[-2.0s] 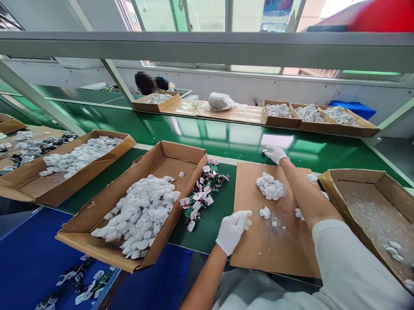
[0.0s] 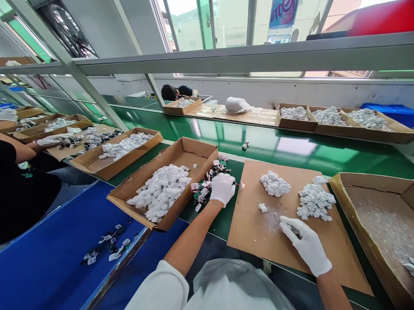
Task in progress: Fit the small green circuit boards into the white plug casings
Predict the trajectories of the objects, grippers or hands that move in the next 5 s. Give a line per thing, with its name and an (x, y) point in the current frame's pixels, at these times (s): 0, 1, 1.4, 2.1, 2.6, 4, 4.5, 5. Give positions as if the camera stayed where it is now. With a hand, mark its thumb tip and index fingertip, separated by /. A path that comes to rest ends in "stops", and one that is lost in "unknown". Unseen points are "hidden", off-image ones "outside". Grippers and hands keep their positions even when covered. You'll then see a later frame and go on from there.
small green circuit board with wires: (233, 183) (256, 231) (260, 220) (261, 222) (258, 220) (262, 220) (257, 219) (258, 217)
white plug casing: (283, 225) hidden hidden hidden hidden (264, 223) (260, 222) (256, 220)
left hand: (233, 185)/(233, 184) (257, 233)/(260, 224) (260, 221)/(265, 214) (259, 219)/(262, 214) (258, 221)/(259, 216) (261, 227)/(260, 213) (257, 221)/(260, 212) (251, 217)/(256, 204)
right hand: (283, 227)/(280, 221) (264, 236)/(259, 228) (269, 228)/(263, 219) (268, 225)/(265, 220) (260, 224)/(263, 223) (267, 227)/(265, 217) (264, 226)/(262, 221) (259, 224)/(259, 213)

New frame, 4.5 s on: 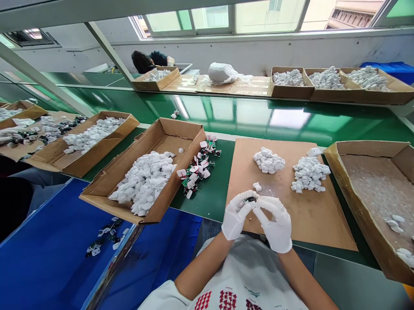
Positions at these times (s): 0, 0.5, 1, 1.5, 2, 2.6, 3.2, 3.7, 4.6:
small green circuit board with wires: (250, 201) (251, 199) (247, 200) (249, 208) (251, 207) (248, 202) (246, 202) (248, 207) (251, 210)
white plug casing: (254, 203) (249, 202) (252, 202) (251, 202) (255, 209) hidden hidden hidden (253, 212)
left hand: (251, 203)/(253, 193) (244, 200)/(249, 185) (244, 195)/(250, 189) (249, 203)/(255, 193) (259, 209)/(260, 199) (249, 207)/(253, 196) (250, 205)/(253, 195) (251, 209)/(253, 200) (250, 206)/(255, 219)
right hand: (258, 206)/(256, 202) (253, 205)/(252, 194) (261, 205)/(256, 195) (256, 206)/(252, 197) (258, 211)/(253, 199) (255, 210)/(252, 200) (255, 210)/(248, 206) (252, 209)/(252, 212) (249, 217)/(249, 206)

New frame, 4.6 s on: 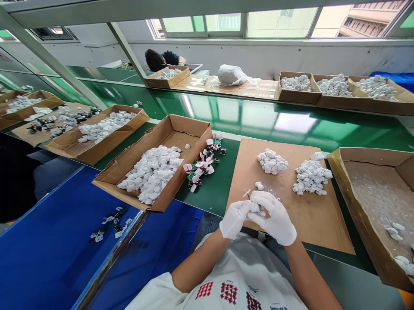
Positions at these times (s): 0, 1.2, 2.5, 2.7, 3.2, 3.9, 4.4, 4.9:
small green circuit board with wires: (253, 206) (250, 198) (257, 208) (257, 207) (264, 205) (263, 205) (262, 206) (255, 201)
white plug casing: (255, 208) (252, 199) (258, 213) (259, 212) (261, 210) (265, 207) (264, 207) (257, 200)
left hand: (252, 201)/(256, 215) (257, 203)/(253, 193) unknown
right hand: (251, 212)/(251, 201) (258, 206)/(255, 198) (255, 210)/(252, 201) (255, 209)/(252, 197) (257, 208)/(255, 195) (259, 207)/(259, 195) (260, 205)/(256, 200) (261, 205)/(260, 204)

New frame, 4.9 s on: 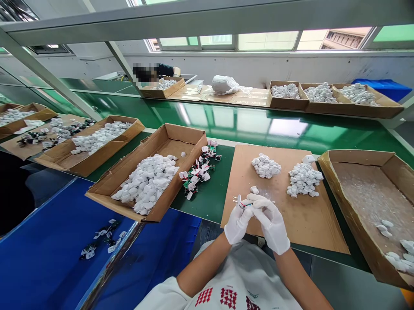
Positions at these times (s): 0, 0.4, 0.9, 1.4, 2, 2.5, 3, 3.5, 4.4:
small green circuit board with wires: (245, 205) (246, 209) (247, 207) (255, 198) (267, 117) (262, 124) (212, 125) stops
white plug casing: (247, 204) (250, 205) (250, 202) (257, 166) (266, 119) (263, 124) (210, 126) stops
left hand: (251, 207)/(258, 204) (250, 213)/(256, 202) (248, 209)/(252, 196) (252, 200)/(257, 213) (243, 189)/(250, 194) (243, 190)/(249, 191) (244, 191)/(250, 191) (244, 191)/(248, 189) (257, 194)/(257, 192)
right hand: (256, 209)/(255, 208) (263, 209)/(257, 203) (257, 216)/(248, 206) (250, 208)/(245, 200) (266, 135)/(268, 129) (268, 135)/(269, 130) (294, 191)/(286, 190) (288, 197)/(284, 196) (258, 193)/(254, 187)

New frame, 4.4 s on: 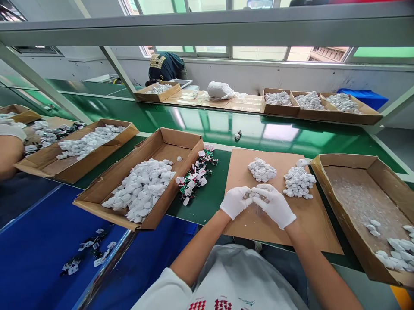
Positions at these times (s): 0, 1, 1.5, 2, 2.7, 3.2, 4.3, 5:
small green circuit board with wires: hidden hidden (218, 159) (240, 193) (248, 203) (247, 205) (250, 207) (246, 204)
white plug casing: (249, 194) (247, 205) (247, 205) (247, 205) hidden hidden hidden hidden
white plug casing: (257, 195) (265, 196) (260, 201) (259, 200) (253, 204) hidden hidden (254, 207)
left hand: (254, 198)/(254, 196) (235, 183)/(235, 172) (225, 163)/(223, 160) (244, 198)/(240, 187) (245, 202)/(248, 194) (247, 204)/(251, 198) (250, 211)/(250, 200) (249, 209)/(249, 196)
right hand: (255, 197)/(251, 191) (266, 189)/(263, 182) (261, 193)/(259, 188) (262, 196)/(258, 190) (257, 207)/(253, 201) (253, 209)/(250, 203) (257, 209)/(250, 206) (254, 211)/(251, 206)

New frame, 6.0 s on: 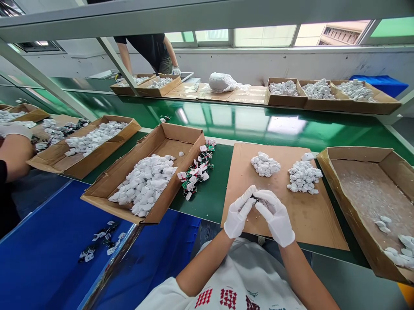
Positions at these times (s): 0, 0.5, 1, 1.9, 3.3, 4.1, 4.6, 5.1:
small green circuit board with wires: (254, 200) (254, 202) (259, 203) (249, 204) (251, 206) (254, 208) (252, 208) (245, 203)
white plug casing: (254, 200) (256, 201) (257, 202) hidden (252, 211) (256, 213) (257, 213) (248, 205)
left hand: (251, 201)/(253, 188) (251, 201)/(252, 186) (251, 204)/(263, 200) (252, 208)/(253, 198) (249, 205)/(250, 219) (245, 200)/(253, 211) (257, 210)/(259, 217) (255, 208)/(252, 193)
right hand: (255, 202)/(253, 195) (257, 207)/(253, 197) (259, 205)/(260, 197) (256, 209)/(254, 204) (251, 213)/(250, 204) (253, 212)/(251, 207) (251, 213)/(248, 208) (254, 209)/(251, 201)

